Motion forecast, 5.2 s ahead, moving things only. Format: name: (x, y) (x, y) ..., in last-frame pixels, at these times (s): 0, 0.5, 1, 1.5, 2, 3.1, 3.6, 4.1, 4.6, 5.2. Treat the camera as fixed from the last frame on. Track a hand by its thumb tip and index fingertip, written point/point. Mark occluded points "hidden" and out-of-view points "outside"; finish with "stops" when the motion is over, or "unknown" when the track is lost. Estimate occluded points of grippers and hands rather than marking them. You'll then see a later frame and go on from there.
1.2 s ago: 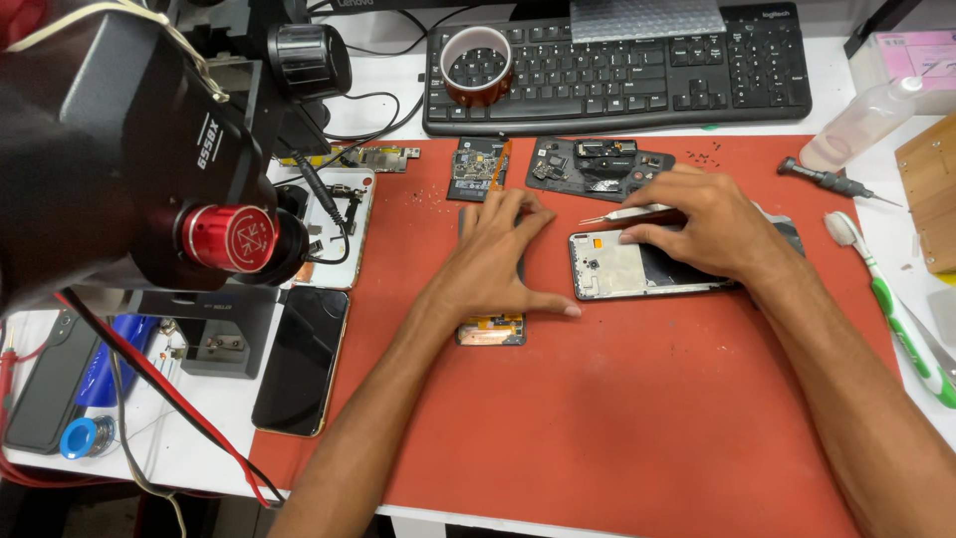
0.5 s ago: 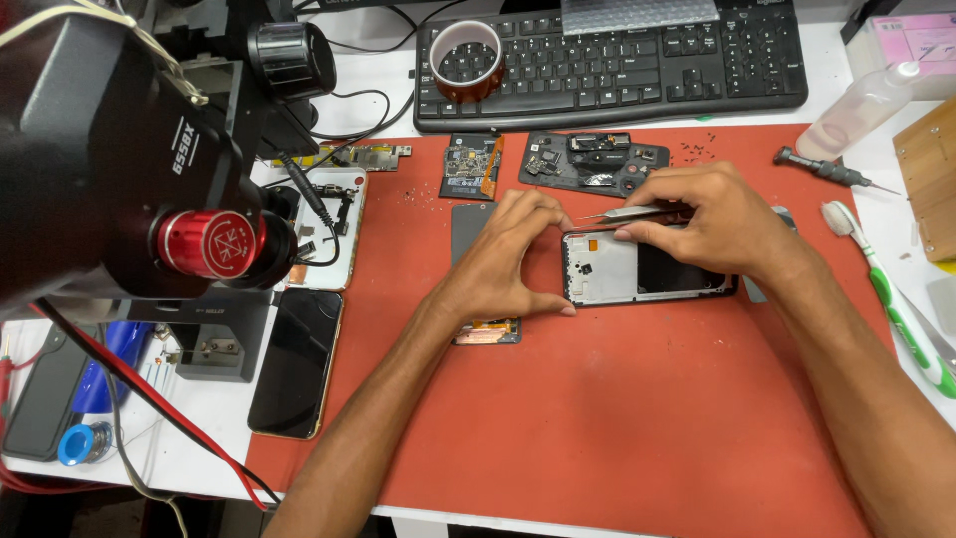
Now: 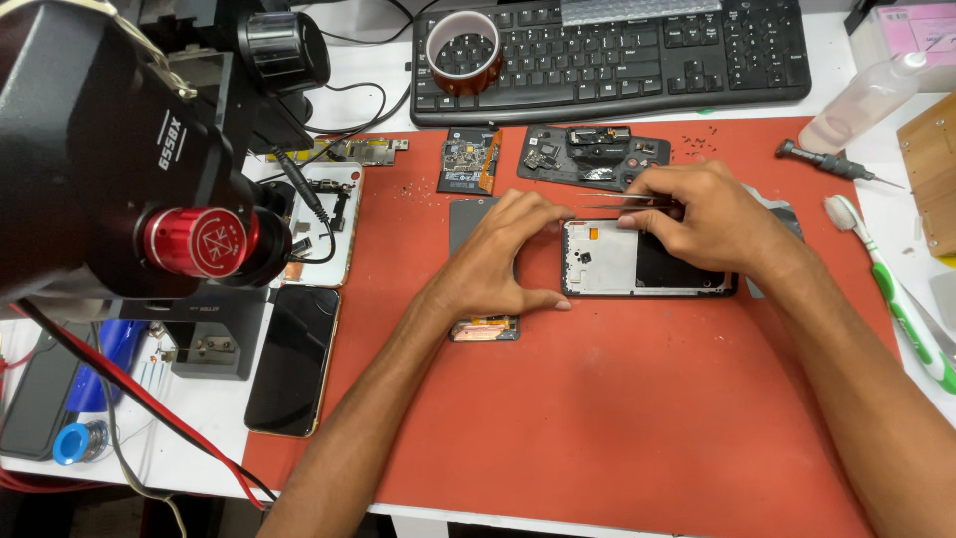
silver and black phone frame: (647, 259) (640, 262) (642, 264) (639, 259) (619, 247) (606, 244) (591, 235) (586, 235) stops
metal tweezers: (635, 202) (632, 198) (641, 201) (649, 192) (646, 173) (662, 188) (659, 248) (663, 280) (671, 284) (663, 287)
left hand: (575, 311)/(575, 220) (569, 307)/(572, 212) (560, 297)/(573, 209) (555, 286)/(569, 197) (556, 245)/(557, 183) (583, 246)/(555, 161) (564, 227)/(538, 152) (559, 226)/(533, 153) (560, 226)/(535, 154) (562, 226)/(536, 161)
right hand: (623, 218)/(639, 217) (620, 221)/(629, 217) (627, 233)/(621, 211) (626, 228)/(625, 207) (632, 221)/(630, 196) (625, 238)/(659, 218) (649, 259)/(640, 258) (662, 297)/(667, 295) (683, 294)/(684, 296) (675, 295)/(680, 297)

